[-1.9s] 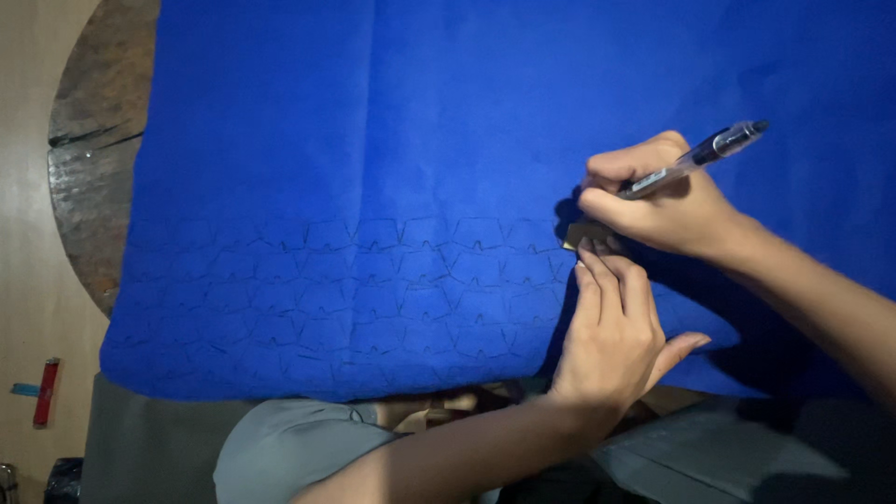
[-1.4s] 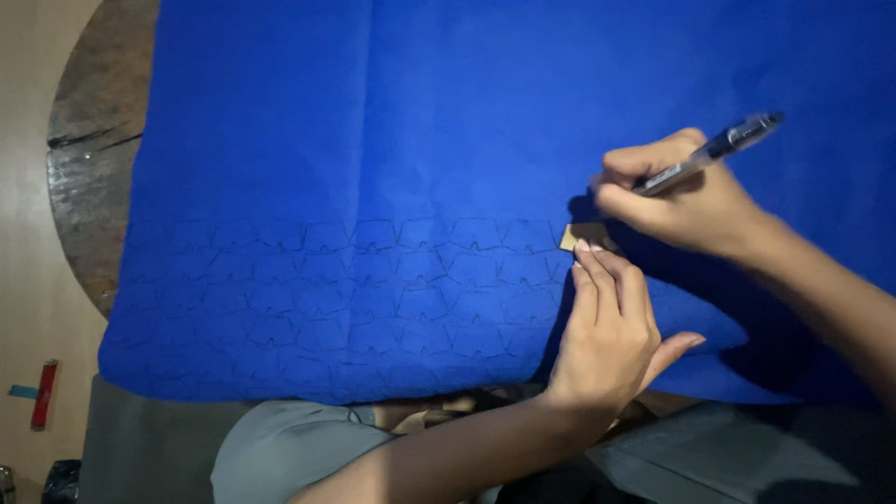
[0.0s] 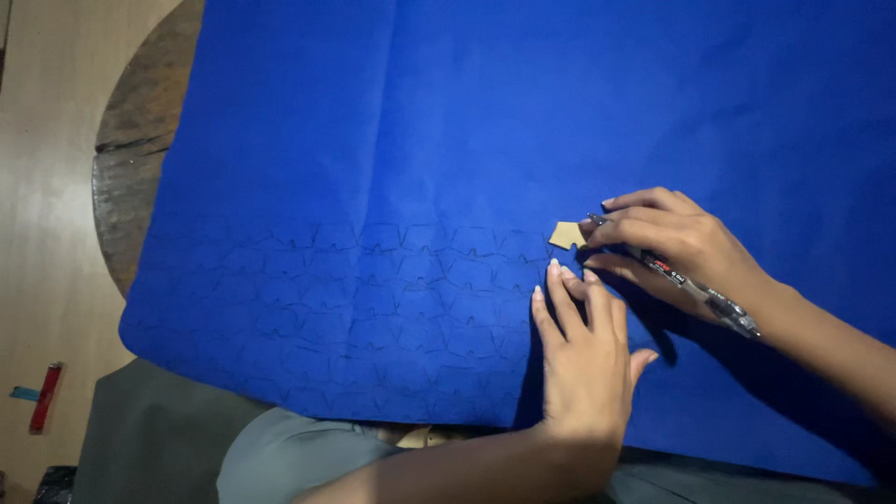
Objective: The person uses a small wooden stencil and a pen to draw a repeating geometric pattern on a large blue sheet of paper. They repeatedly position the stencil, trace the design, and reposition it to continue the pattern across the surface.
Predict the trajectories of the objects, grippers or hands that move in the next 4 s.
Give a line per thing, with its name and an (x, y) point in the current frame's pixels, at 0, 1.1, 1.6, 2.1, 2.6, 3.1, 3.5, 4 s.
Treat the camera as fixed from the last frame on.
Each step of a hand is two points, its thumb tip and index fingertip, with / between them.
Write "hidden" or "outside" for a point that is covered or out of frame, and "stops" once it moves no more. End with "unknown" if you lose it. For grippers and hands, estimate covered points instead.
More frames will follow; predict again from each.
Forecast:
black and clear ballpoint pen: (678, 277) (724, 269) (720, 280) (722, 277) (733, 272) (745, 291) (737, 297) (727, 314)
small wooden stencil: (570, 235) (611, 254) (612, 257) (613, 260) (628, 233) (624, 256) stops
left hand: (649, 352)/(592, 281) (570, 283)/(563, 238) (640, 302)/(616, 273) (592, 309)/(569, 247) (545, 314)/(562, 213) (558, 297)/(585, 269) (576, 273)/(595, 267) (622, 252)/(619, 205)
right hand: (596, 269)/(589, 247) (635, 265)/(629, 258) (641, 273)/(627, 263) (631, 288)/(625, 269) (647, 256)/(643, 246) (657, 280)/(640, 267) (659, 275)/(642, 269) (669, 270)/(641, 277)

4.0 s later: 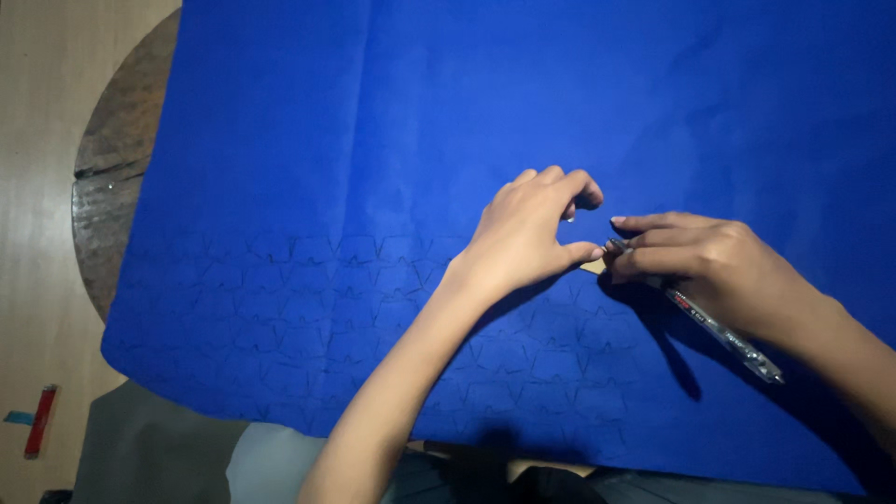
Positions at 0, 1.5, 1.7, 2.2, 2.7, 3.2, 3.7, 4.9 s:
black and clear ballpoint pen: (700, 314) (698, 293) (698, 290) (693, 293) (703, 284) (743, 276) (726, 292) (728, 294)
left hand: (597, 255)/(591, 208) (594, 259)/(601, 174) (596, 259)/(597, 174) (594, 257)/(597, 176) (597, 253)/(603, 184) (589, 254)/(600, 184) (589, 254)/(602, 185) (575, 252)/(606, 220)
right hand: (643, 271)/(616, 279) (595, 277)/(622, 291) (597, 272)/(625, 286) (591, 279)/(613, 289) (600, 279)/(635, 287) (627, 255)/(666, 282) (617, 277)/(643, 290) (619, 271)/(645, 289)

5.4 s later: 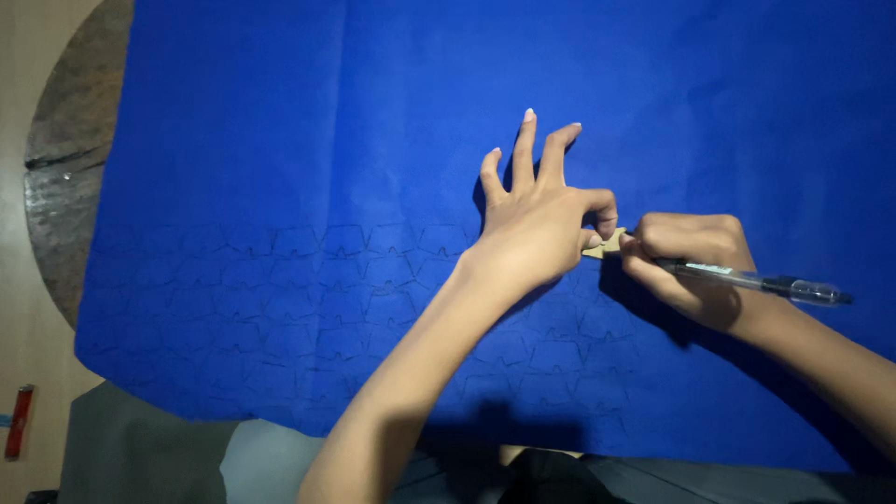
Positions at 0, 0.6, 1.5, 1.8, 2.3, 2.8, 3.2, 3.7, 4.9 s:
black and clear ballpoint pen: (734, 276) (739, 271) (750, 275) (759, 255) (802, 210) (770, 235) (745, 202) (687, 203) (707, 183)
left hand: (589, 241)/(606, 242) (586, 239)/(605, 241) (587, 242)/(603, 243) (586, 240)/(606, 242) (583, 240)/(606, 241) (642, 302)/(624, 245) (661, 301)/(630, 253) (685, 313)/(643, 269) (652, 308)/(634, 265)
right hand: (621, 242)/(658, 272) (628, 252)/(657, 277) (636, 252)/(665, 272) (641, 250)/(673, 266) (691, 181)/(678, 195) (658, 210)/(646, 236) (622, 211)/(670, 228) (591, 224)/(644, 237) (620, 203)/(664, 217)

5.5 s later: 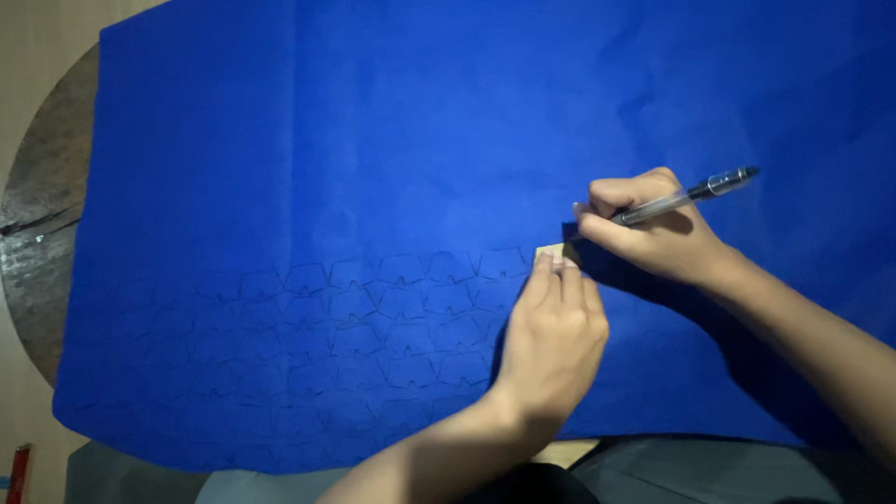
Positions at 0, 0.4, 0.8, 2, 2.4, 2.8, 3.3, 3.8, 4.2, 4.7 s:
black and clear ballpoint pen: (668, 203) (676, 220) (721, 189) (589, 179) (595, 232) (601, 278) (535, 304) (523, 300) (502, 309) (463, 321)
small wooden stencil: (556, 255) (561, 252) (522, 248) (537, 185) hidden hidden hidden hidden hidden (397, 292)
large blue paper sheet: (473, 227) (473, 227) (473, 227) (434, 238) (505, 238) (522, 226) (543, 209) (538, 212) (489, 228) (489, 228)
left hand: (585, 301)/(575, 266) (578, 302)/(574, 261) (540, 299)/(535, 260) (556, 313)/(475, 217) (516, 325)/(478, 210) (507, 250)/(486, 202) (490, 292)/(480, 213) (485, 342)/(462, 223) (461, 348)/(406, 213) (448, 356)/(372, 220)
right hand: (578, 214)/(631, 224) (585, 230)/(637, 238) (606, 177)/(620, 193) (553, 176)/(560, 171) (637, 196)/(627, 169) (561, 244)/(539, 252) (523, 271)/(501, 277) (510, 253)/(503, 261) (478, 299)/(468, 295) (434, 313)/(428, 316)

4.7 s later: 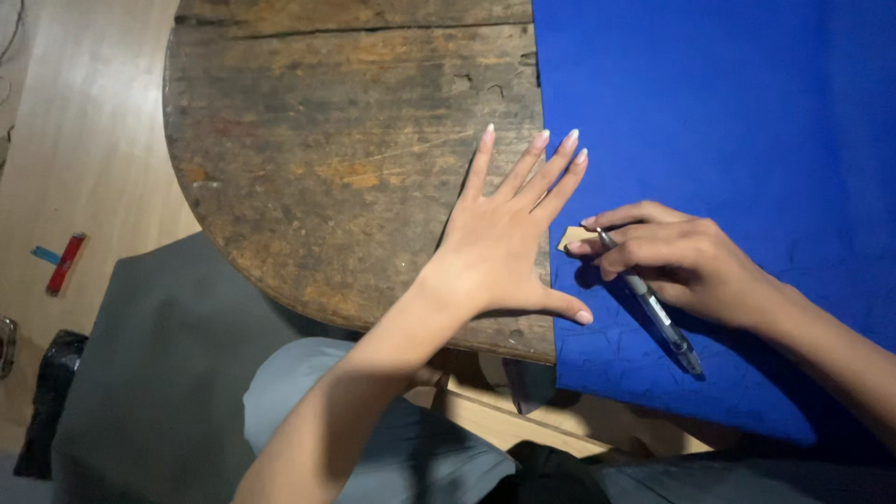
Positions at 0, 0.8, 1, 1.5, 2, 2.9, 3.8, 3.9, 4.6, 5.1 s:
black and clear ballpoint pen: (647, 298) (641, 293) (644, 296) (637, 295) (637, 293) (646, 295) (646, 296) (645, 296) (780, 242) (676, 292)
small wooden stencil: (578, 239) (567, 247) stops
left hand: (594, 326)/(586, 153) (555, 237)/(577, 164) (554, 239)/(577, 168) (556, 235)/(556, 225) (571, 243)/(569, 216) (578, 253)/(581, 248) (575, 257)/(584, 245) (573, 257)/(584, 247) (569, 253)/(586, 251) (563, 245)/(585, 243)
right hand: (616, 276)/(602, 278) (612, 259)/(605, 267) (617, 270)/(599, 269) (607, 264)/(601, 265) (610, 262)/(601, 263) (614, 264)/(598, 268) (613, 265)/(597, 267) (614, 265)/(598, 265) (720, 192)/(728, 167) (574, 271)/(603, 287)

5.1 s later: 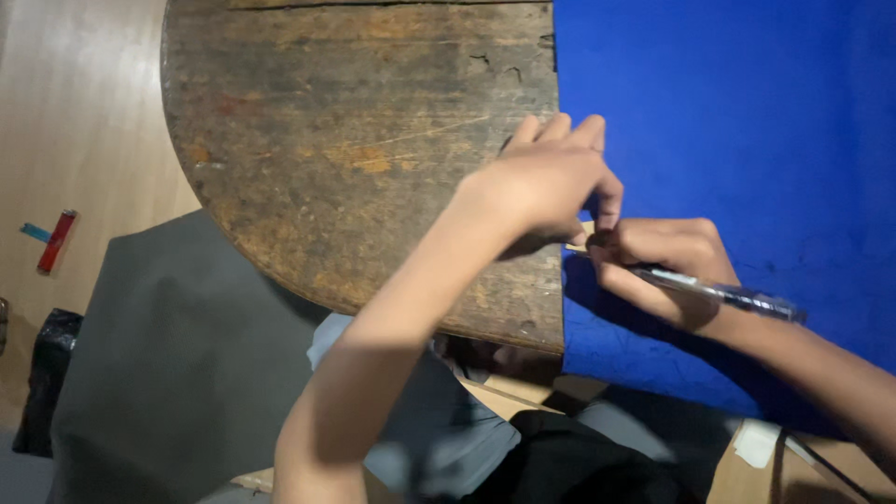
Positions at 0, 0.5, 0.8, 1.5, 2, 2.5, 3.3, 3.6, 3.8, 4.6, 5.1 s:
black and clear ballpoint pen: (697, 287) (685, 293) (696, 286) (701, 288) (722, 281) (718, 285) (720, 287) (724, 283) (716, 285) (746, 276) (720, 287)
left hand: (579, 235)/(602, 234) (609, 212)/(617, 226) (605, 215)/(620, 230) (586, 212)/(600, 236) (569, 223)/(599, 237) (576, 215)/(600, 238) (573, 219)/(600, 236) (573, 212)/(600, 236) (571, 218)/(597, 237) (579, 223)/(596, 241) (584, 220)/(597, 239)
right hand: (594, 263)/(621, 280) (580, 266)/(606, 277) (589, 267)/(606, 276) (594, 269)/(621, 279) (614, 241)/(655, 274) (613, 241)/(656, 276) (614, 242)/(667, 274) (616, 250)/(663, 274) (614, 243)/(659, 275) (660, 231)/(717, 273) (620, 244)/(679, 274)

